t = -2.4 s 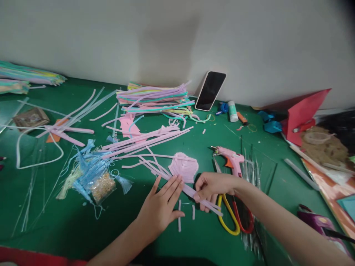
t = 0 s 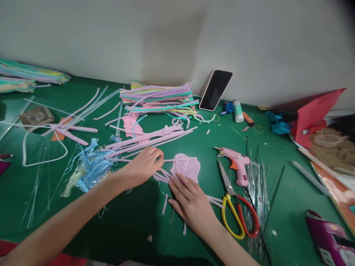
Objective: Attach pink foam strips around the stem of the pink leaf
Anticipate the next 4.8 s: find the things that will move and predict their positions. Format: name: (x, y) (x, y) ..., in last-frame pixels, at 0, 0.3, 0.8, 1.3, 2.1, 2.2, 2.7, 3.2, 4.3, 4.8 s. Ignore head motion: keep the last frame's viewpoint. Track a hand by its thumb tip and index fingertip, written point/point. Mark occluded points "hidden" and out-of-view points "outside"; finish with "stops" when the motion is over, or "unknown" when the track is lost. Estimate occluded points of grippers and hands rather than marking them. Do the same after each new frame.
pink leaf with stem and attached strips: (185, 171) (185, 171) (185, 170) (184, 170) (183, 171) (183, 171) (180, 167) (181, 166) (182, 161) (182, 163)
left hand: (160, 164)/(160, 168) (156, 165)/(160, 167) (151, 163)/(150, 162) (140, 152)/(147, 150) (147, 155)/(143, 161) (147, 151)/(140, 158) (155, 171)/(158, 168) (176, 213)/(181, 200) (155, 139)/(154, 141) (159, 137)/(158, 138)
right hand: (172, 198)/(167, 183) (171, 201)/(167, 183) (172, 199)/(167, 183) (173, 199)/(167, 184) (174, 199)/(167, 183) (174, 199)/(167, 183) (190, 178)/(179, 169) (179, 178)/(178, 178) (180, 177)/(174, 172) (187, 171)/(183, 165)

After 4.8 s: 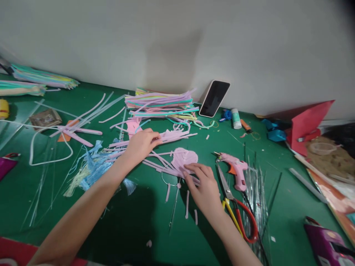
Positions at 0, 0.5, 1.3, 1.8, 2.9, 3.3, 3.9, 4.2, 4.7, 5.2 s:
long pink foam strip: hidden (169, 146) (167, 147) (167, 150) (223, 184) (251, 199) (211, 188) (211, 188) (203, 187) (206, 186)
left hand: (162, 140)/(160, 141) (166, 147)/(166, 144) (167, 148)/(164, 150) (174, 143)/(170, 147) (173, 136)/(176, 130) (173, 179)/(174, 179) (166, 176)/(171, 176) (167, 176)/(168, 180) (163, 183)/(162, 187) (172, 190)/(166, 190)
right hand: (187, 173)/(184, 167) (175, 139)/(175, 146) (180, 140)/(181, 144) (181, 145)/(181, 148) (259, 184)/(249, 189) (293, 199)/(279, 205) (230, 187)/(227, 191) (231, 187)/(224, 184) (226, 183)/(219, 174) (230, 184)/(226, 177)

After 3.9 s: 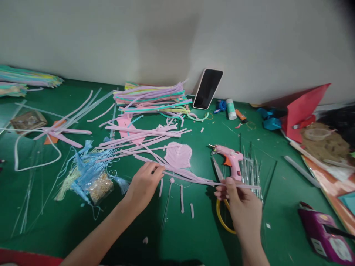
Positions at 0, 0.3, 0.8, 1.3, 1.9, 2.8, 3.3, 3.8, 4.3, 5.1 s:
long pink foam strip: (205, 182) (206, 182) (198, 181) (201, 180) (195, 183) (184, 187) (181, 183) (183, 184) (182, 180) (182, 183)
left hand: (160, 173)/(166, 172) (161, 173)/(162, 176) (157, 180)/(156, 184) (167, 186)/(160, 187) (155, 184)/(154, 179) (166, 196)/(162, 197) (142, 168)/(133, 157) (178, 180)/(181, 172) (185, 180)/(187, 182) (173, 174)/(174, 171)
right hand: (224, 179)/(222, 183) (225, 180)/(218, 176) (220, 176)/(214, 167) (225, 176)/(221, 169) (220, 180)/(220, 178) (192, 189)/(190, 185) (207, 184)/(204, 183) (194, 183)/(195, 171) (186, 183)/(181, 176) (197, 177)/(198, 181)

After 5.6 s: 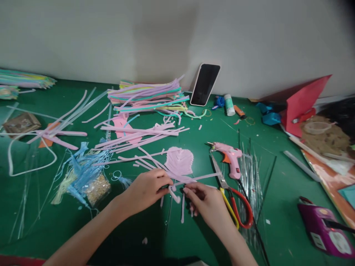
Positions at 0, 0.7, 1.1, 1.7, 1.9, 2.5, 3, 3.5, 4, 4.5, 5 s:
pink leaf with stem and attached strips: (179, 166) (177, 161) (177, 158) (175, 156) (175, 156) (176, 155) stops
long pink foam strip: (182, 183) (179, 176) (181, 169) (178, 170) (179, 173) (178, 165) (183, 168) (175, 171) (171, 172) (169, 179) (171, 174)
left hand: (168, 187)/(172, 187) (169, 180)/(173, 183) (171, 173)/(171, 174) (171, 173)/(176, 172) (172, 170)/(177, 170) (175, 170)/(175, 170) (177, 171)/(178, 171) (176, 169)/(178, 163) (175, 169)/(175, 173) (177, 173)/(179, 174) (179, 171)/(177, 175)
right hand: (184, 188)/(183, 191) (181, 178)/(183, 183) (179, 175)/(181, 172) (179, 171)/(179, 173) (183, 173)/(179, 172) (181, 171)/(176, 169) (181, 171)/(179, 169) (181, 175)/(176, 172) (181, 171)/(180, 169) (190, 184)/(180, 175) (180, 172)/(180, 176)

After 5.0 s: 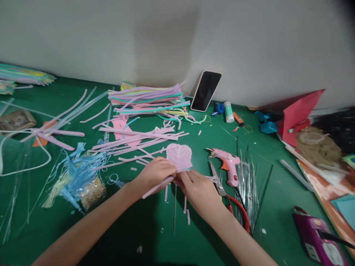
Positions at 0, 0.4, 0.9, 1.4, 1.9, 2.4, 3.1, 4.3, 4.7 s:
long pink foam strip: (169, 180) (168, 180) (176, 172) (175, 175) (175, 174) (175, 175) (178, 181) (165, 180) (165, 180)
left hand: (178, 177)/(175, 180) (175, 179)/(178, 181) (170, 168)/(173, 164) (173, 173)/(169, 176) (160, 172)/(162, 178) (158, 173)/(161, 180) (154, 176)/(158, 181) (143, 171)/(147, 176) (129, 164)/(130, 166)
right hand: (178, 178)/(179, 182) (179, 178)/(177, 177) (178, 176)/(176, 177) (179, 175)/(175, 176) (184, 177)/(181, 180) (186, 177)/(182, 182) (208, 187)/(205, 190) (171, 182)/(168, 185) (171, 182)/(169, 185)

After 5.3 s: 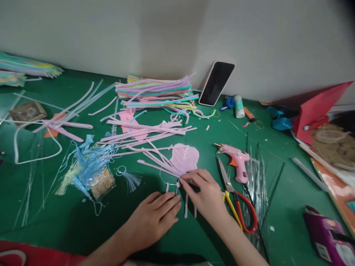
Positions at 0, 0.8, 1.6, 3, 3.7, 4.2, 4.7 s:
pink leaf with stem and attached strips: (183, 163) (183, 162) (185, 161) (175, 171) (185, 171) (185, 164) (183, 163)
long pink foam strip: (174, 175) (175, 173) (185, 177) (169, 187) (173, 188) (175, 183) (176, 183)
left hand: (176, 217)/(182, 205) (179, 221)/(181, 202) (190, 196)/(187, 172) (151, 174)/(142, 166) (173, 180)/(171, 171) (178, 178)/(176, 178) (177, 177)/(174, 178)
right hand: (186, 180)/(183, 180) (188, 175)/(185, 172) (208, 173)/(203, 172) (176, 188)/(179, 191) (182, 197)/(179, 198) (187, 194)/(178, 195) (185, 189)/(187, 195)

